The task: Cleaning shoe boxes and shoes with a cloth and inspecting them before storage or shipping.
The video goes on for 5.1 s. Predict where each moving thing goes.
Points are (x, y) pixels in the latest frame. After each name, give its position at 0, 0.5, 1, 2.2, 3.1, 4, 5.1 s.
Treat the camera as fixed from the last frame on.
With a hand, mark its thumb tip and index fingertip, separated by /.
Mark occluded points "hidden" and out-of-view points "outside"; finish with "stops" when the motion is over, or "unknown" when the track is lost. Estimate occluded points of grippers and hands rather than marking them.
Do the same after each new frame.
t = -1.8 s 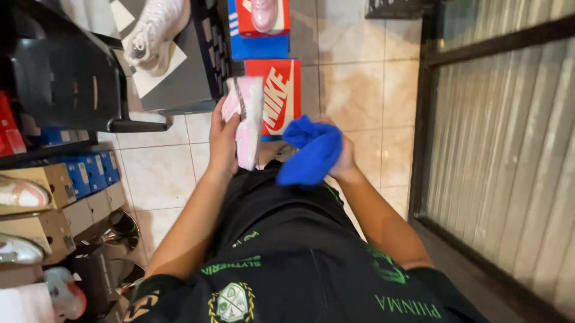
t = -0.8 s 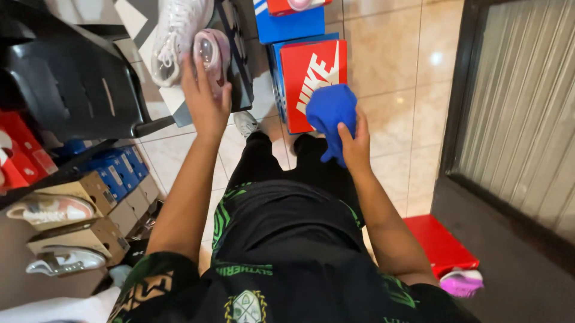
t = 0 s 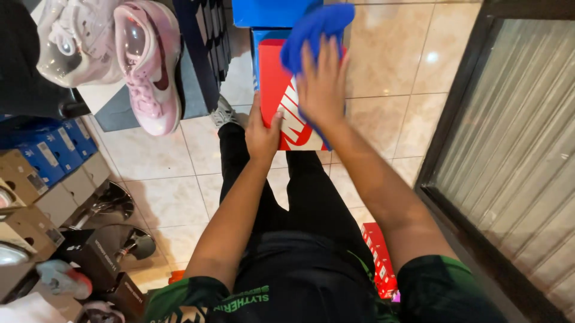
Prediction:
pink Nike sneaker: (149, 66) (149, 66) (149, 66) (149, 66) (149, 66) (152, 48) (296, 108)
blue cleaning cloth: (314, 40) (289, 31) (337, 77) (253, 141) (244, 139) (329, 161) (318, 156)
red Nike shoe box: (299, 95) (298, 96) (291, 87) (300, 93) (295, 94) (291, 96) (290, 82)
left hand: (275, 112)/(255, 94) (276, 110)/(255, 93) (276, 105)/(254, 88) (241, 135)/(238, 125) (248, 131)/(249, 117) (186, 90)/(134, 77) (276, 119)/(236, 97)
right hand: (295, 77)/(299, 49) (284, 66)/(281, 36) (335, 76)/(339, 60) (292, 117)/(317, 94) (288, 111)/(318, 79) (330, 129)/(330, 125) (319, 124)/(329, 101)

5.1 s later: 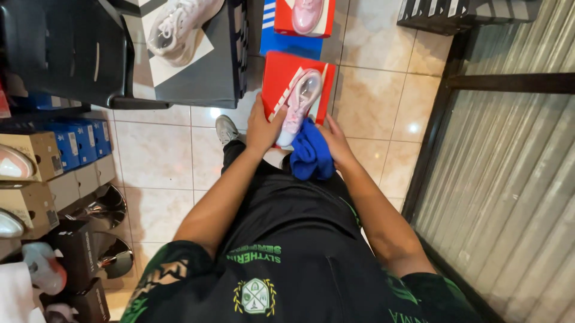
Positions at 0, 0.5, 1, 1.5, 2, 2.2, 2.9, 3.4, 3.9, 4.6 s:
pink Nike sneaker: (299, 106) (238, 74) (208, 65) (207, 78) stops
blue cleaning cloth: (311, 153) (248, 133) (230, 125) (293, 140) (295, 97) (292, 110) (305, 72) (278, 79) (341, 101) (298, 133)
red Nike shoe box: (296, 92) (238, 54) (211, 47) (219, 80) stops
blue Adidas shoe box: (297, 69) (297, 69) (297, 69) (297, 69) (302, 104) (300, 109) (299, 111) (301, 118) (302, 116) (299, 104)
left hand: (285, 107)/(258, 95) (216, 68)/(191, 49) (182, 65)/(168, 46) (197, 127)/(199, 125) (272, 125)/(264, 122) (277, 132)/(266, 125) (285, 131)/(269, 124) (283, 136)/(268, 130) (282, 135)/(268, 130) (302, 153)/(291, 129)
right hand: (314, 125)/(322, 113) (259, 103)/(272, 90) (233, 88)/(252, 78) (314, 116)/(309, 117) (290, 122)/(288, 100) (291, 131)/(285, 120) (303, 88)/(299, 70) (277, 80)/(279, 66) (342, 101)/(341, 102) (310, 142)/(305, 133)

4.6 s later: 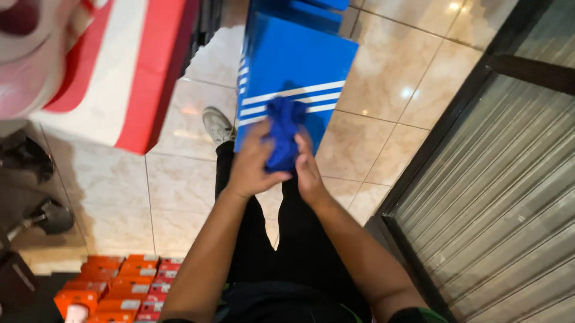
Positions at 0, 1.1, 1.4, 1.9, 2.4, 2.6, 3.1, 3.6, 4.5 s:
blue cleaning cloth: (284, 133) (253, 127) (292, 122) (338, 129) (284, 167) (323, 159) (328, 150) (329, 144) (251, 101)
blue Adidas shoe box: (292, 83) (298, 81) (300, 83) (299, 94) (293, 115) (296, 116) (294, 112) (291, 110) (273, 124)
left hand: (284, 167)/(273, 123) (247, 146)/(236, 132) (276, 118)/(275, 98) (277, 104)/(271, 82) (278, 112)/(272, 93) (279, 113)/(275, 96) (273, 108)/(246, 76) (257, 105)/(250, 86) (219, 156)/(224, 121)
right hand: (299, 151)/(295, 131) (276, 143)/(305, 101) (300, 135)/(303, 113) (343, 111)/(343, 96) (280, 150)/(269, 138) (302, 152)/(293, 139) (326, 149)/(328, 132) (320, 146)/(334, 135) (250, 70)/(278, 52)

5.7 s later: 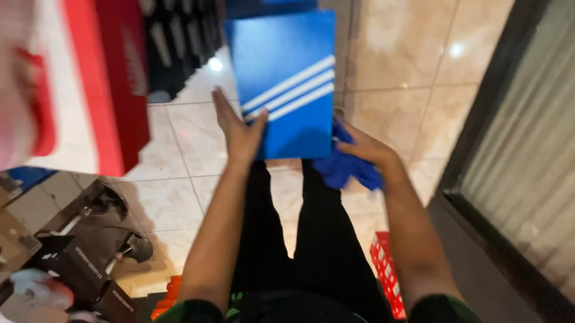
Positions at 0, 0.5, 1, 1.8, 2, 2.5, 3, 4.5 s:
blue cleaning cloth: (346, 164) (363, 207) (387, 278) (378, 252) (369, 236) (373, 226) (357, 237) (312, 142)
blue Adidas shoe box: (284, 85) (378, 129) (458, 256) (430, 253) (412, 242) (399, 234) (398, 215) (398, 215)
left hand: (270, 117)/(230, 95) (331, 129)/(313, 91) (434, 220)/(432, 186) (418, 239)/(421, 222) (402, 220)/(409, 211) (397, 217)/(400, 212) (386, 231)/(385, 227) (250, 115)/(243, 104)
right hand: (317, 149)/(323, 121) (366, 177)/(363, 151) (420, 273)/(411, 245) (390, 252)/(383, 246) (377, 240)/(373, 235) (380, 235)/(374, 229) (363, 245)/(361, 236) (298, 156)/(317, 147)

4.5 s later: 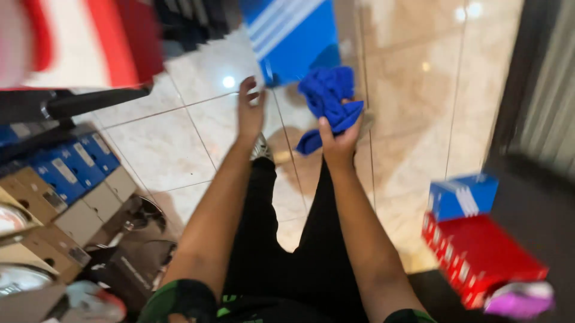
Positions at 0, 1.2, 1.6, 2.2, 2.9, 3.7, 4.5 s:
blue cleaning cloth: (330, 101) outside outside outside (315, 2) outside (273, 94)
blue Adidas shoe box: (292, 38) (291, 24) (294, 29) (297, 24) (302, 28) (296, 22) (297, 15)
left hand: (261, 91)/(251, 81) (271, 64)/(261, 59) (275, 66)/(263, 59) (270, 61)/(260, 58) (272, 66)/(261, 58) (272, 60)/(261, 51) (278, 116)/(272, 98)
right hand: (317, 119)/(336, 107) outside unknown

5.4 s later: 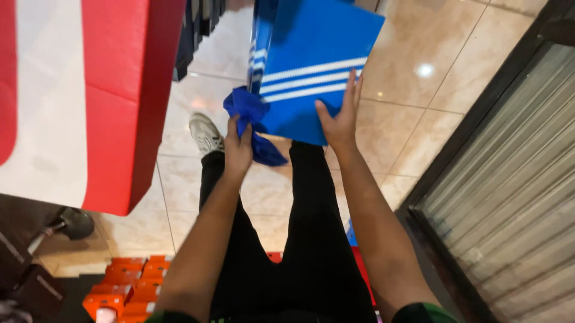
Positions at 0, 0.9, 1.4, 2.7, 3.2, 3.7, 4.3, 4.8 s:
blue cleaning cloth: (252, 121) (312, 121) (264, 105) (350, 163) (342, 173) (328, 259) (327, 257) (338, 240)
blue Adidas shoe box: (316, 72) (313, 74) (291, 76) (308, 71) (329, 102) (368, 220) (362, 253) (365, 241)
left hand: (248, 122)/(241, 110) (292, 155)/(261, 92) (237, 136)/(205, 85) (289, 86)/(254, 55) (307, 113)/(288, 84) (366, 232)/(372, 197) (367, 260)/(373, 243) (378, 255)/(378, 240)
right hand: (313, 101)/(352, 69) (277, 157)/(303, 107) (284, 90)/(268, 74) (344, 138)/(351, 113) (325, 157)/(342, 130) (343, 247)/(349, 232) (340, 268)/(331, 255) (348, 246)/(342, 238)

